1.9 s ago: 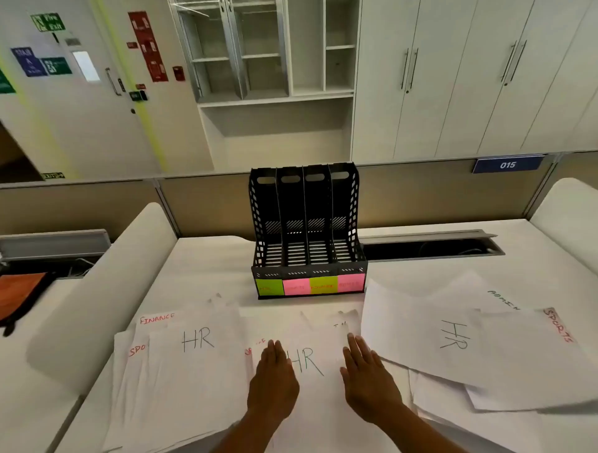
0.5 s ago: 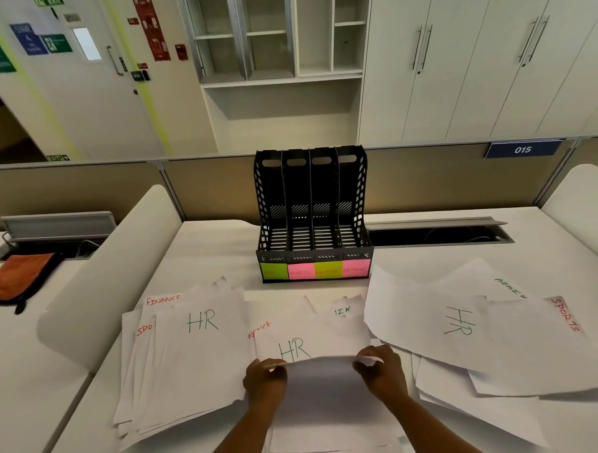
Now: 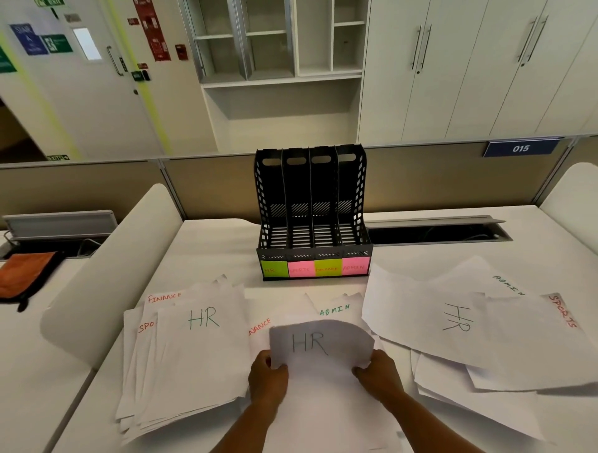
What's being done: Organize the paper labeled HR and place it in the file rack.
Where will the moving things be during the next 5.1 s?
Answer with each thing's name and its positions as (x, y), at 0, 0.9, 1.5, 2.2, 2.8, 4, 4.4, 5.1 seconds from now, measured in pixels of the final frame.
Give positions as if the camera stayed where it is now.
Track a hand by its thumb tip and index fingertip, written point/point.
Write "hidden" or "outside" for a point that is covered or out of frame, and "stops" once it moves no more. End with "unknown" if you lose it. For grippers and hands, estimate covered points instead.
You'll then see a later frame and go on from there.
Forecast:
stack of white papers labeled HR: (320, 378) (306, 353) (316, 358) (323, 386) (295, 374) (320, 339) stops
white sheet labeled HR: (199, 352) (199, 352) (194, 352) (270, 352) (313, 352) hidden hidden hidden
left hand: (286, 364)/(278, 355) (270, 333)/(263, 329) (244, 377)/(231, 352) (303, 361)/(305, 322) (358, 374)/(338, 353) (274, 323)/(280, 338) (281, 317)/(276, 328) (276, 319)/(276, 341)
right hand: (353, 368)/(360, 357) (344, 354)/(345, 353) (359, 360)/(351, 362) (345, 360)/(342, 358) (352, 336)/(340, 339) (361, 343)/(359, 333) (359, 332)/(360, 328) (359, 332)/(357, 328)

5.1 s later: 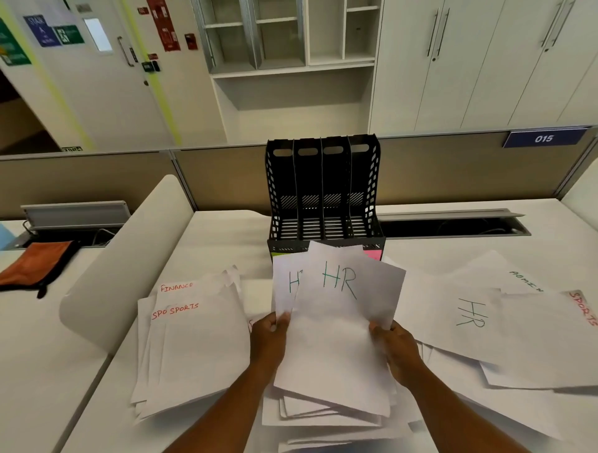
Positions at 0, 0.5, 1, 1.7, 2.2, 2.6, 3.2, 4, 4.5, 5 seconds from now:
stack of white papers labeled HR: (335, 329) (334, 325) (332, 322) (328, 326) (321, 299) (321, 281) (320, 298) (320, 349) (327, 366) (327, 356)
white sheet labeled HR: (445, 311) (445, 311) (445, 311) (445, 311) (445, 311) (445, 311) (445, 311) (442, 306) (351, 306) (324, 325)
left hand: (287, 311)/(287, 332) (270, 302)/(275, 316) (288, 311)/(284, 310) (302, 306)/(279, 291) (299, 294)/(292, 288) (307, 274)/(286, 261) (302, 288)/(295, 286) (301, 331)/(287, 328) (282, 308)/(277, 321) (291, 329)/(279, 331)
right hand: (370, 325)/(369, 321) (378, 323)/(379, 320) (370, 321)/(373, 317) (357, 322)/(361, 316) (345, 304)/(347, 290) (342, 282)/(354, 269) (359, 310)/(360, 293) (395, 308)/(389, 310) (330, 329)/(327, 332) (364, 314)/(374, 321)

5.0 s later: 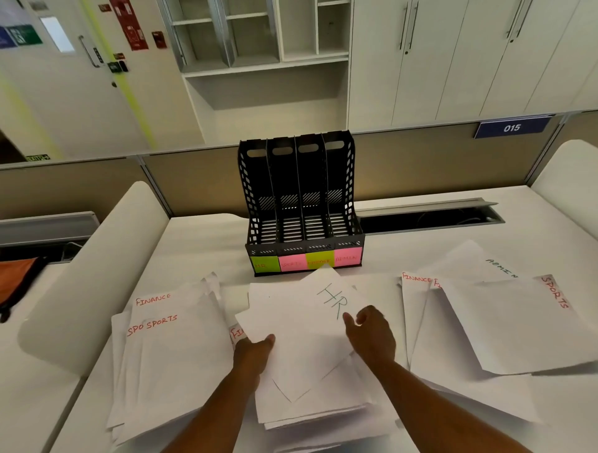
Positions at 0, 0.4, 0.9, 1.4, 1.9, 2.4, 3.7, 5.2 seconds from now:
stack of white papers labeled HR: (311, 360) (315, 356) (311, 363) (317, 360) (310, 344) (293, 289) (293, 289) (303, 293)
white sheet labeled HR: (306, 329) (315, 327) (334, 335) (319, 356) hidden hidden hidden hidden
left hand: (273, 335)/(261, 338) (279, 333)/(271, 334) (273, 342)/(262, 341) (281, 343)/(273, 342) (281, 333)/(263, 329) (277, 292)/(269, 288) (227, 260)/(244, 256) (285, 304)/(280, 298)
right hand: (346, 314)/(357, 320) (360, 331)/(364, 330) (381, 330)/(389, 324) (371, 336)/(365, 327) (342, 317)/(357, 311) (320, 294)/(323, 283) (316, 276)/(324, 266) (324, 303)/(329, 293)

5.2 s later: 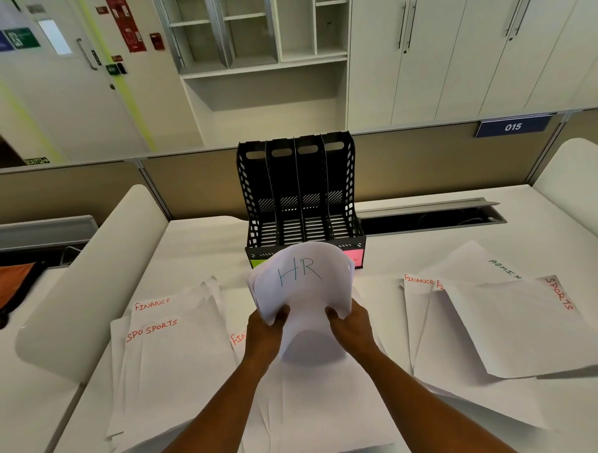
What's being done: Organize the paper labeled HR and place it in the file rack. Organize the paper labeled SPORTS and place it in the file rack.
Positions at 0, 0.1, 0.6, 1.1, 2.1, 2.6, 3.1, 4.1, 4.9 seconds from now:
stack of white papers labeled HR: (304, 297) (304, 294) (303, 253) (277, 213) (257, 188) (251, 193) (252, 197) (251, 202) (251, 202)
stack of white papers labeled SPORTS: (332, 406) (332, 406) (332, 406) (332, 406) (332, 406) (332, 406) (332, 406) (332, 406) (335, 387)
left hand: (286, 308)/(281, 303) (282, 304)/(275, 299) (261, 279)/(246, 268) (294, 332)/(281, 324) (291, 333)/(284, 306) (293, 332)/(285, 307) (292, 331)/(285, 307) (270, 335)/(257, 315) (293, 355)/(280, 341)
right hand: (326, 307)/(331, 297) (328, 297)/(333, 291) (334, 249)/(333, 259) (306, 212)/(308, 220) (265, 210)/(269, 209) (256, 229)/(266, 228) (263, 230)/(268, 228) (299, 318)/(307, 316) (309, 358)/(311, 349)

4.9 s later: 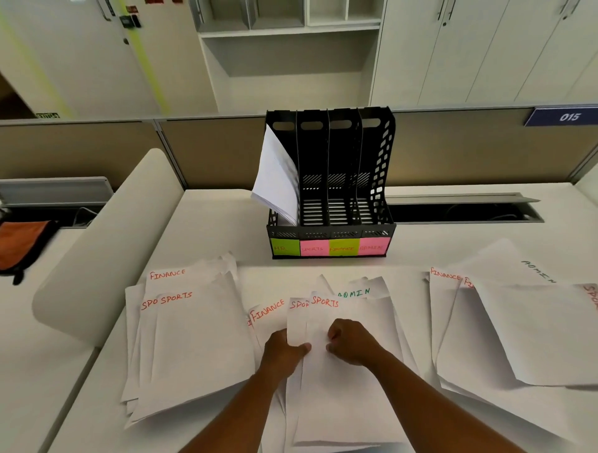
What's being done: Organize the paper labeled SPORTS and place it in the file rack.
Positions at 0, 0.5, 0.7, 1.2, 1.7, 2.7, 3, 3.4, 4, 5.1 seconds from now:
stack of white papers labeled SPORTS: (344, 371) (329, 342) (315, 338) (320, 328) (323, 343) (320, 340) (326, 333) (330, 332) (335, 324) (332, 329)
white sheets labeled SPORTS: (196, 346) (196, 346) (196, 346) (195, 340) (196, 333) (319, 333) hidden hidden hidden hidden
left hand: (312, 340)/(298, 324) (286, 324)/(277, 321) (275, 312)/(273, 308) (268, 379)/(248, 334) (255, 336)/(242, 336) (354, 344)/(355, 344) (270, 302)/(255, 299) (289, 310)/(284, 312) (276, 309)/(260, 299) (276, 293)/(291, 304)
right hand: (327, 344)/(330, 336) (345, 307)/(360, 304) (333, 326)/(338, 315) (339, 321)/(349, 314) (339, 333)/(343, 324) (343, 327)/(347, 323) (358, 326)/(358, 316) (359, 324)/(364, 314) (376, 315)/(374, 315) (369, 317)/(368, 314)

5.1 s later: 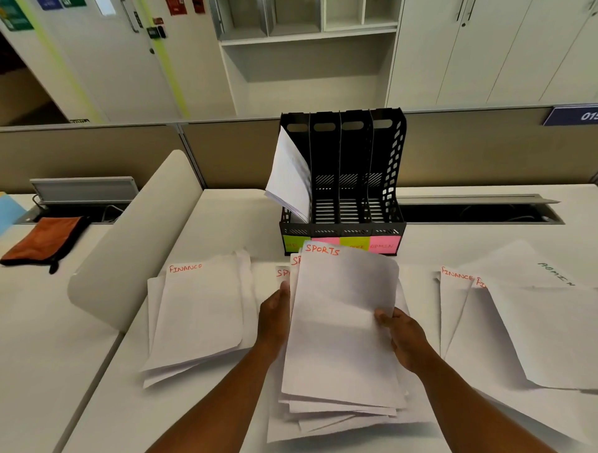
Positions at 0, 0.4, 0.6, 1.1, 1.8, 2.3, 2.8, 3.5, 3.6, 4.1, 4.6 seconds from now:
stack of white papers labeled SPORTS: (341, 325) (342, 328) (344, 325) (346, 322) (338, 317) (328, 229) (332, 270) (343, 277) (353, 291) (386, 346) (389, 353)
white sheet labeled SPORTS: (549, 336) (549, 336) (549, 336) (549, 336) (549, 336) (549, 336) (549, 336) (549, 336) (549, 336) (549, 336) outside
left hand: (287, 285)/(300, 296) (298, 292)/(293, 306) (282, 288)/(278, 299) (295, 292)/(294, 291) (315, 280)/(284, 263) (314, 231)/(302, 218) (318, 271)/(298, 256) (319, 271)/(314, 276) (327, 280)/(322, 286) (365, 321)/(356, 320) (370, 328)/(358, 323)
right hand: (377, 312)/(376, 309) (373, 312)/(375, 307) (382, 311)/(384, 310) (387, 307)/(384, 309) (364, 291)/(378, 290) (345, 240)/(359, 235) (355, 272)/(361, 257) (411, 305)/(417, 293) (433, 314)/(442, 302) (495, 357)/(515, 348) (512, 352)/(514, 348)

